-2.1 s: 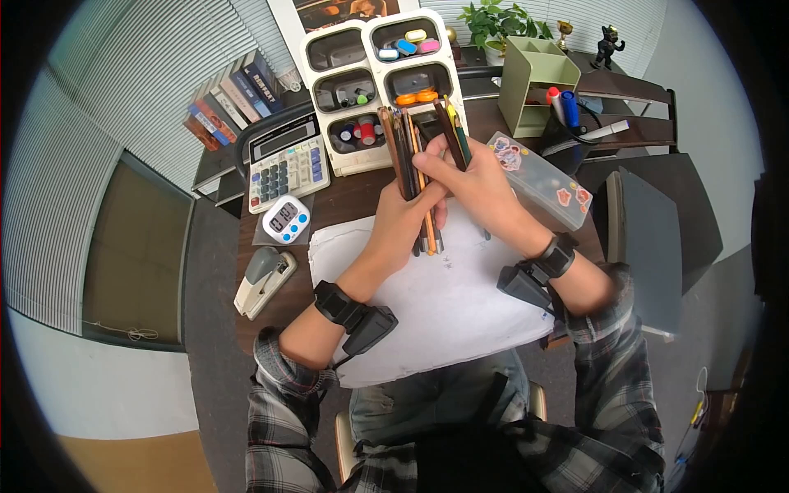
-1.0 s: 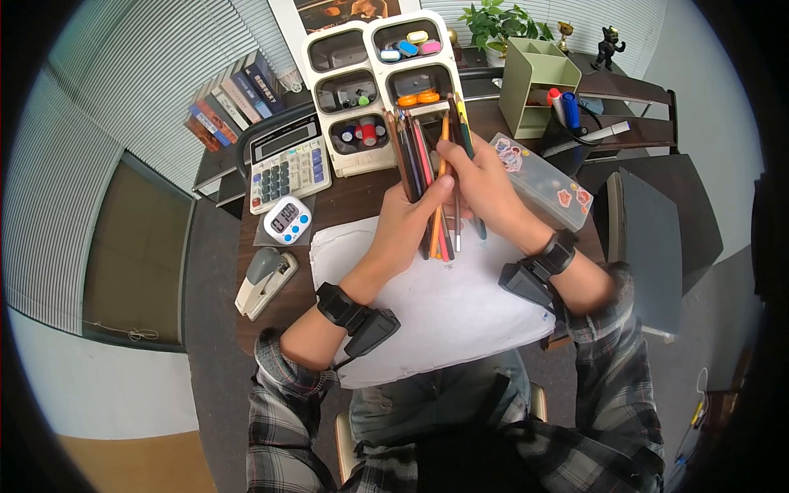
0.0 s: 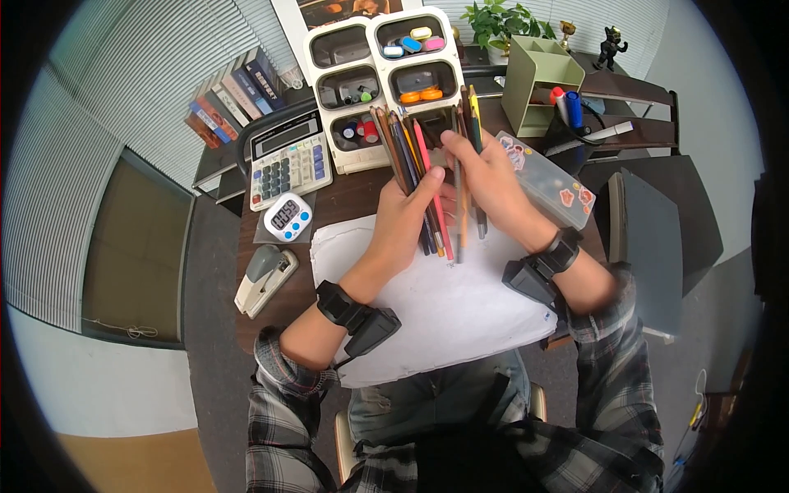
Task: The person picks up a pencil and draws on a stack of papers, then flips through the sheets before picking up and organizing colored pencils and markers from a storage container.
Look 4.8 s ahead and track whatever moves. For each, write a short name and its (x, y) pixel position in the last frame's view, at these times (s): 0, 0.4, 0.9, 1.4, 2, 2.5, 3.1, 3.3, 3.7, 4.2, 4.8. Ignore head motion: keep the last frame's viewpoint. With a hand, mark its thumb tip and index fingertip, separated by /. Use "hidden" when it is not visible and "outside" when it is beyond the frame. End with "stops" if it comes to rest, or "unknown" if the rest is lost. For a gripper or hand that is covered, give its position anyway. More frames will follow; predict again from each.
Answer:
bunch of colored pencils: (425, 175) (432, 175) (429, 175) (429, 174) (436, 175) (437, 176) (442, 179) stops
pink pencil: (432, 185) (440, 188) (462, 190) (468, 187) (470, 185) (478, 171) (469, 182) (469, 181) (468, 179) (473, 189) (472, 191)
left hand: (439, 169)/(446, 176) (446, 175)/(450, 184) (445, 173)/(453, 187) (439, 167)/(451, 180) (442, 171)/(456, 185) (446, 173)/(457, 188) (448, 175)/(450, 202) (444, 171)/(450, 198) (440, 170)/(449, 184) stops
right hand: (443, 134)/(441, 148) (431, 152)/(432, 160) (448, 134)/(444, 146) (444, 140)/(442, 147) (435, 150)/(436, 161) (446, 135)/(452, 147) (437, 148)/(434, 162) (435, 154)/(436, 162) (438, 141)/(440, 157) (434, 154)/(432, 158) (434, 154)/(432, 157)

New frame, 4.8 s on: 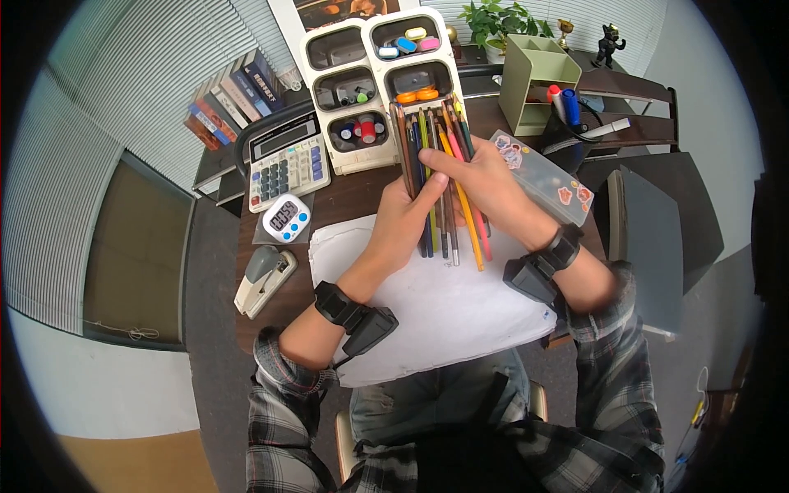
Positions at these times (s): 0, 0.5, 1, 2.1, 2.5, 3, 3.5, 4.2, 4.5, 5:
left hand: (438, 172)/(448, 182) (435, 167)/(442, 174) (445, 175)/(441, 177) (427, 169)/(434, 163) (421, 164)/(439, 167) (430, 168)/(444, 167) (428, 171)/(436, 172) (420, 170)/(432, 161) (427, 171)/(435, 162) (438, 177)/(436, 166)

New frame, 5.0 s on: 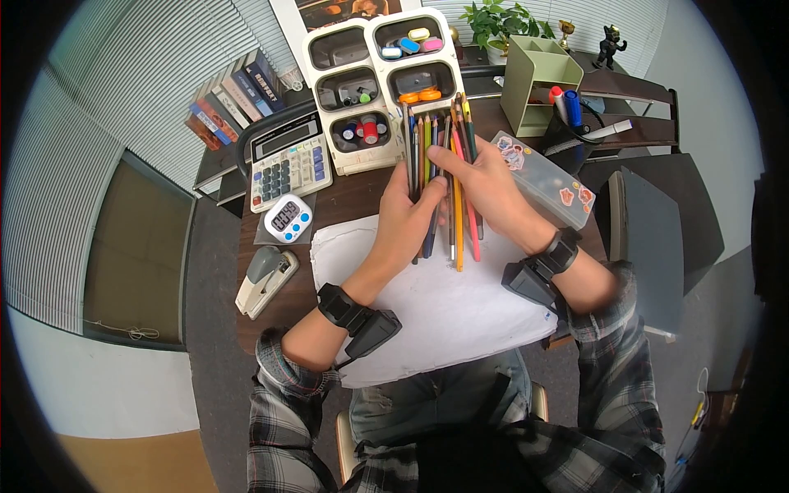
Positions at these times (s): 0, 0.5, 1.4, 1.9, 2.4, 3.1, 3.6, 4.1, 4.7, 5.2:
left hand: (441, 177)/(439, 167) (441, 175)/(439, 170) (449, 186)/(449, 185) (461, 189)/(452, 177) (446, 195)/(446, 175) (453, 194)/(446, 166) (446, 188)/(445, 170) (446, 182)/(442, 165) (453, 189)/(449, 171) (458, 195)/(449, 168)
right hand: (435, 151)/(429, 153) (435, 148)/(428, 155) (439, 142)/(439, 161) (447, 132)/(443, 151) (446, 136)/(434, 147) (448, 135)/(432, 151) (448, 134)/(431, 150) (447, 135)/(429, 152) (443, 137)/(427, 157) (440, 138)/(418, 163)

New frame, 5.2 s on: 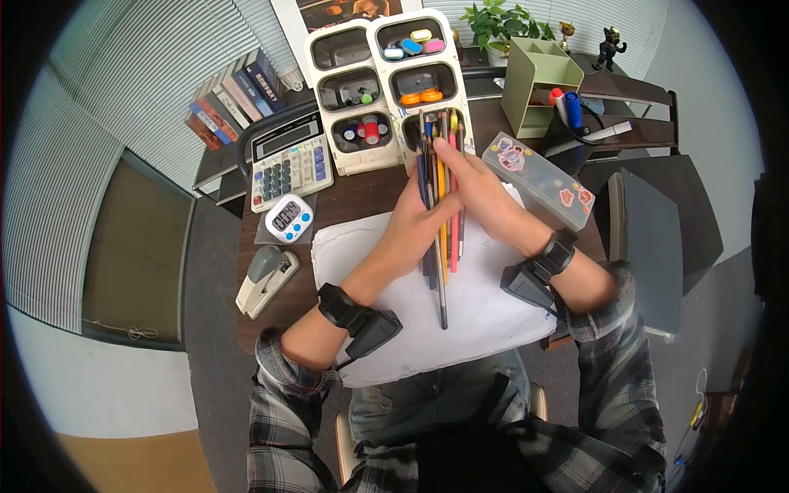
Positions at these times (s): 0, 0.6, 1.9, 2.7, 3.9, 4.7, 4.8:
bunch of colored pencils: (441, 194) (328, 167) (362, 171) (362, 169) (363, 169) (370, 170) (372, 170)
pink pencil: (455, 200) (321, 150) (361, 164) (369, 169) (360, 162) (370, 163) (372, 164)
left hand: (459, 195)/(450, 168) (334, 129)/(327, 143) (388, 146)/(382, 154) (386, 146)/(382, 154) (392, 150)/(381, 156) (395, 148)/(391, 156) (396, 148)/(394, 155)
right hand: (442, 139)/(419, 163) (405, 250)/(402, 233) (404, 252)/(390, 235) (404, 245)/(399, 254) (424, 251)/(433, 277) (411, 251)/(403, 269) (410, 250)/(402, 264)

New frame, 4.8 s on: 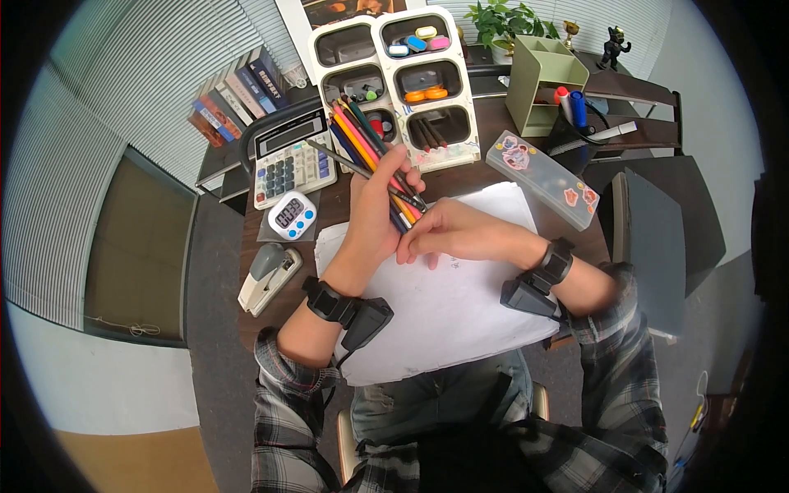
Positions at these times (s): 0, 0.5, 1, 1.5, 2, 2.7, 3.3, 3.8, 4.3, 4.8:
bunch of colored pencils: (376, 168) (366, 167) (369, 155) (435, 167) (434, 171) (432, 174) (423, 172) (389, 163) (392, 158) (407, 159)
dark brown pencil: hidden hidden hidden hidden hidden hidden (455, 178) (515, 112) (454, 134) (450, 143)
pink pencil: (376, 161) (366, 159) (367, 150) (445, 163) (451, 173) (446, 175) (440, 168) (403, 158) (407, 151) (426, 155)
left hand: (400, 146)/(398, 153) (387, 145)/(386, 150) (400, 144)/(397, 153) (453, 197)/(439, 159) (458, 188)/(449, 180) (454, 184)/(453, 187) (444, 172)/(448, 170) (410, 157)/(409, 161) (418, 155)/(414, 158) (431, 161)/(423, 160)
right hand: (414, 248)/(405, 262) (415, 236)/(407, 252) (427, 189)/(424, 199) (418, 182)/(439, 154) (429, 166)/(425, 150) (435, 154)/(413, 151) (448, 137)/(436, 166) (504, 96)/(494, 104) (461, 143)/(461, 131) (465, 128)/(462, 122)

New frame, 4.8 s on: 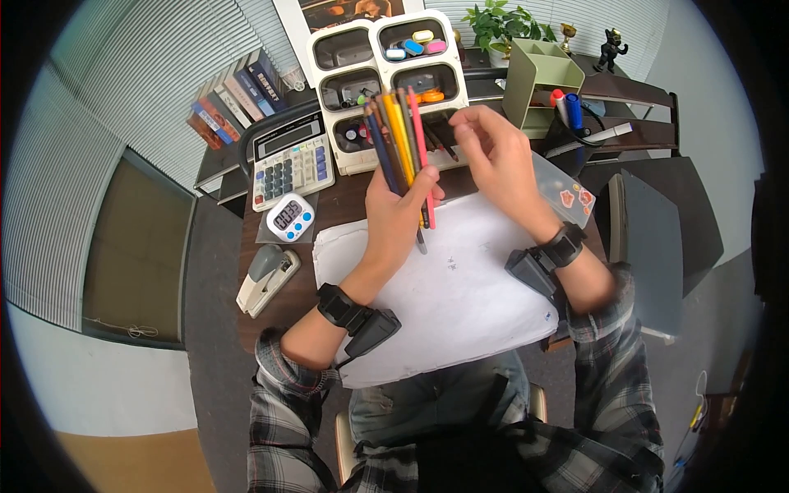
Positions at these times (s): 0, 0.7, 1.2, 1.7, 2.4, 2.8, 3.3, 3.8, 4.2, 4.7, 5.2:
bunch of colored pencils: (404, 161) (400, 170) (401, 168) (402, 168) (410, 169) (423, 174) (411, 175) (410, 174) (417, 175) (423, 180) (424, 179)
pink pencil: (423, 158) (510, 107) (465, 120) (451, 140) (444, 145) (444, 145) (444, 145) (444, 145) (444, 145) hidden hidden
dark green pencil: hidden (412, 171) (414, 169) (415, 168) (427, 172) (445, 179) (524, 99) (461, 138) hidden hidden hidden
gray pencil: hidden hidden hidden hidden (418, 164) (436, 167) (423, 169) (418, 167) (428, 172) (441, 174) (445, 176)
left hand: (428, 163)/(420, 162) (422, 164)/(421, 166) (425, 165)/(425, 166) (426, 165)/(425, 168) (433, 168)/(432, 168) (451, 180)/(450, 178) (440, 174)/(435, 182) (438, 170)/(431, 188) (441, 172)/(438, 191) (453, 180)/(450, 189) (453, 181)/(449, 187)
right hand: (461, 131)/(459, 124) (525, 87)/(518, 88) (471, 123)/(473, 115) (464, 122)/(466, 136) (470, 120)/(461, 140) (448, 137)/(449, 145) (525, 95)/(524, 92) (470, 138)/(466, 125) (471, 126)/(465, 122) (446, 139)/(446, 141) (449, 138)/(449, 142)

